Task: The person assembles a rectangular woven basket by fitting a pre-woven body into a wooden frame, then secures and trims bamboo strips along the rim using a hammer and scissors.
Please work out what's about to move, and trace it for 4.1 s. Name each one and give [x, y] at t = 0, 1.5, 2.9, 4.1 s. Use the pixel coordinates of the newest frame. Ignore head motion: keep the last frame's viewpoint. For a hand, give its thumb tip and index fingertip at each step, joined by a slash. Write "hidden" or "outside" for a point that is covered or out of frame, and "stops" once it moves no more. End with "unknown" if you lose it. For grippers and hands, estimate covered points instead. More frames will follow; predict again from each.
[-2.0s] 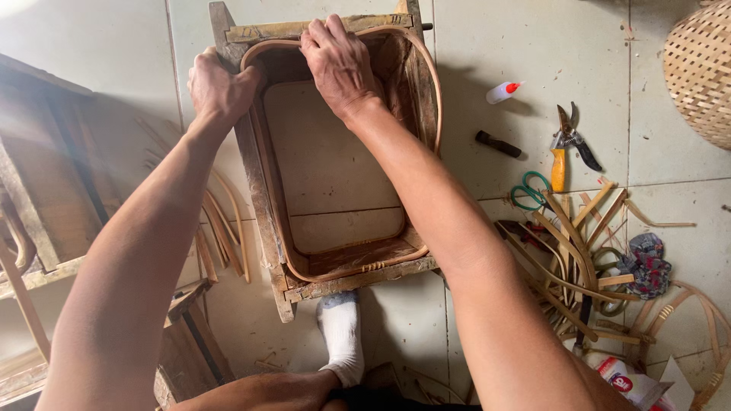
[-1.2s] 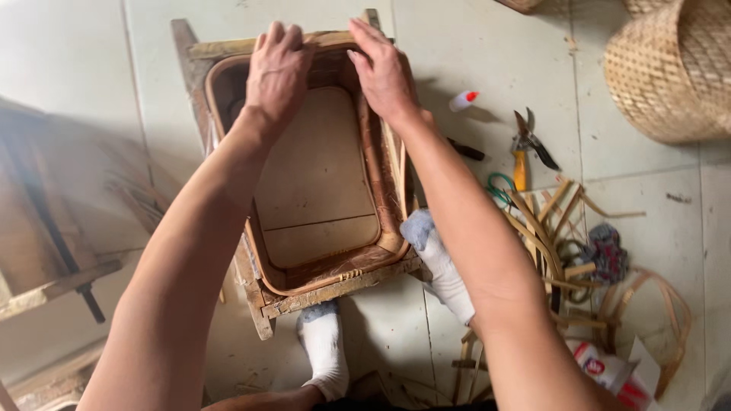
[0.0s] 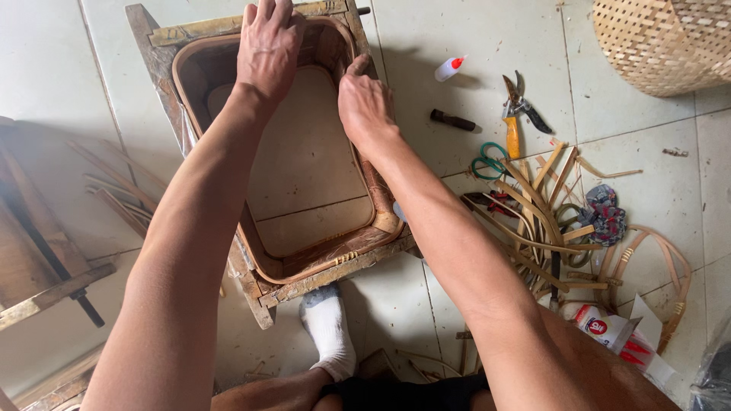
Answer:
bent bamboo rim hoop: [286, 146] [277, 162] [271, 145] [274, 179]
left hand: [284, 36]/[288, 26] [291, 149]/[288, 109] [281, 44]/outside [360, 199]/[406, 118]
right hand: [364, 85]/[366, 54] [344, 95]/[351, 53] [359, 125]/[368, 119] [236, 157]/[206, 171]

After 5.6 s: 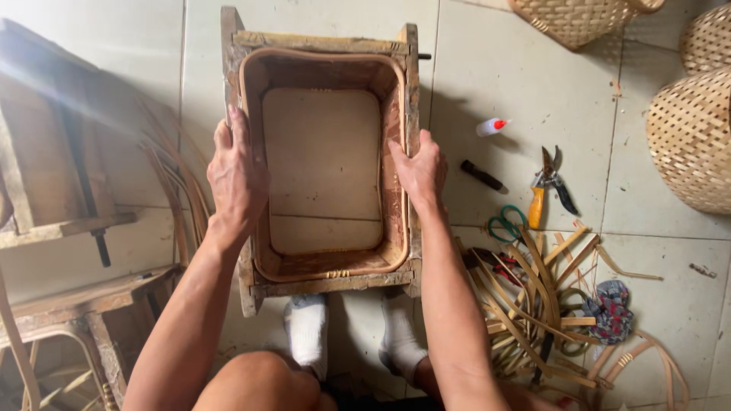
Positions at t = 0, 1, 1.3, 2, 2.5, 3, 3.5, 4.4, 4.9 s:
bent bamboo rim hoop: [326, 163] [325, 189] [322, 191] [323, 192] [329, 174] [321, 174] [316, 179] [330, 169] [330, 169]
woven bamboo basket body: [694, 142] [694, 142] [694, 142] [694, 142] [694, 142] [694, 142] [694, 142] [694, 142] outside
left hand: [253, 146]/[230, 105] [347, 86]/[334, 21] [341, 85]/[338, 26] [362, 81]/[360, 71] [285, 170]/[220, 123] [249, 138]/[217, 127] [257, 149]/[214, 119] [315, 275]/[310, 244] unknown
right hand: [391, 144]/[413, 139] [369, 61]/[366, 72] [390, 71]/[381, 82] [412, 74]/[395, 80] [429, 183]/[448, 157] [384, 164]/[408, 155] [381, 161]/[401, 151] [399, 215]/[408, 182] [648, 183]/[717, 173]

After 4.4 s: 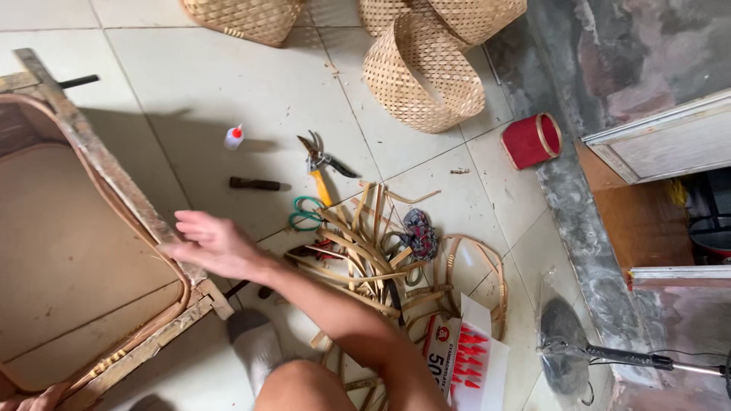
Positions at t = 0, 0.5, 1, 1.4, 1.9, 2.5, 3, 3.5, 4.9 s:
woven bamboo basket body: [423, 74] [450, 73] [423, 94] [337, 93] outside outside outside [48, 177] [62, 296]
right hand: [177, 246]/[184, 206] [410, 121]/[443, 97] [411, 137]/[416, 135] [293, 222]/[298, 209] unknown

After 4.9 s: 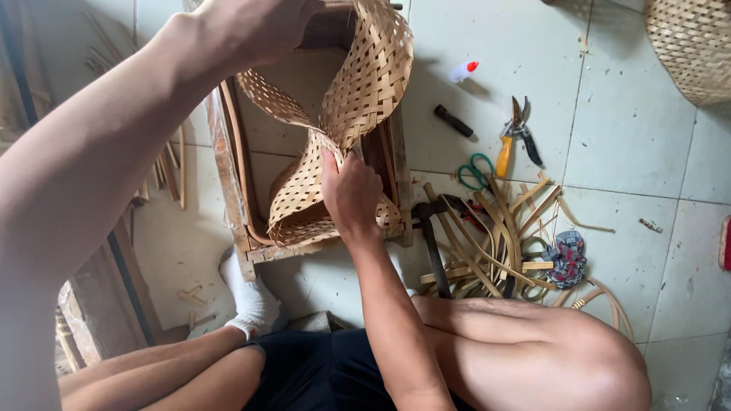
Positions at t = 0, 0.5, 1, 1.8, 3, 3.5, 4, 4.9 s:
woven bamboo basket body: [326, 126] [318, 145] [301, 145] [285, 136] [288, 135] [285, 136] [286, 142] [286, 144]
left hand: [320, 6]/[314, 7] [287, 60]/[307, 44] [276, 60]/[282, 53] [266, 238]/[265, 230] [255, 272]/[258, 241] [228, 191]/[226, 150] [242, 172]/[217, 155] [235, 175]/[233, 152]
right hand: [324, 152]/[337, 169] [314, 164]/[324, 185] [307, 158]/[303, 163] [287, 133]/[292, 149] [323, 188]/[323, 145] [339, 175]/[348, 179] [238, 168]/[244, 165] [322, 163]/[355, 161]

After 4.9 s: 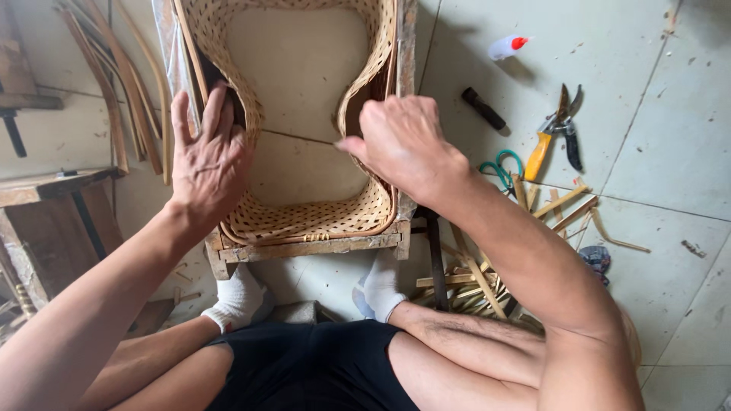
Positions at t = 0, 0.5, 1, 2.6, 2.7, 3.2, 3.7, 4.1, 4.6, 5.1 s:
woven bamboo basket body: [299, 116] [293, 132] [286, 113] [281, 145] [291, 147] [308, 134] [283, 133] [258, 121] [266, 115] [250, 145]
left hand: [239, 147]/[238, 119] outside outside outside [222, 7]/outside outside [350, 96]/[355, 95] [361, 93]/[361, 84] [383, 97]/[371, 86] [361, 94]/[347, 72]
right hand: [340, 147]/[381, 147] [223, 126]/[235, 69] [251, 117]/[243, 113] [252, 130]/[271, 90] [233, 124]/[247, 70] [254, 122]/[247, 114] [392, 22]/[424, 2] [363, 39]/[386, 37] [358, 91]/[397, 79] [357, 100]/[409, 73]

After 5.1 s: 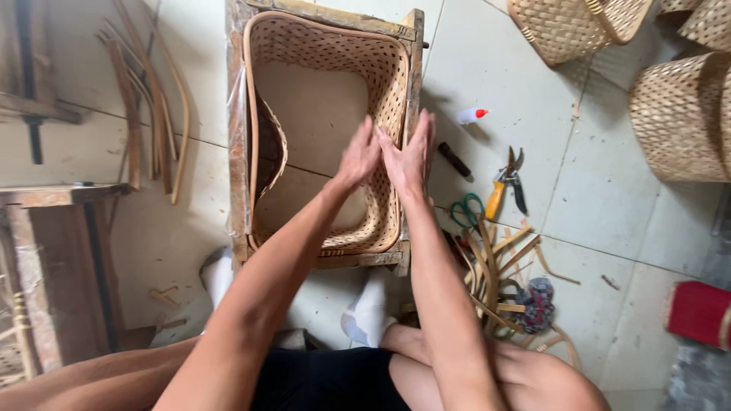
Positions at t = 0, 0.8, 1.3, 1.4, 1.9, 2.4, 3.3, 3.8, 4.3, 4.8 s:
rectangular wooden basket mold: [323, 135] [323, 135] [323, 135] [323, 135] [323, 135] [323, 135] [323, 135] [323, 135] [324, 130] [327, 106]
bent bamboo rim hoop: [326, 134] [326, 134] [326, 134] [326, 134] [326, 134] [326, 134] [326, 134] [326, 134] [326, 130] [329, 106]
woven bamboo basket body: [328, 137] [359, 137] [349, 130] [348, 130] [349, 131] [349, 121] [349, 121] [354, 130] [351, 131] [359, 104]
left hand: [382, 126]/[367, 110] [292, 124]/[242, 88] [265, 125]/[239, 111] [258, 135]/[236, 124] [264, 134]/[240, 119] [304, 131]/[254, 76] [312, 249]/[312, 204] [292, 268]/[308, 235] [258, 126]/[226, 108] [290, 133]/[237, 107]
right hand: [387, 127]/[428, 112] [277, 128]/[244, 115] [277, 118]/[254, 121] [280, 125]/[256, 131] [274, 133]/[256, 140] [409, 81]/[421, 60] [399, 201]/[399, 155] [339, 268]/[328, 234] [391, 224]/[431, 186] [419, 161]/[436, 134]

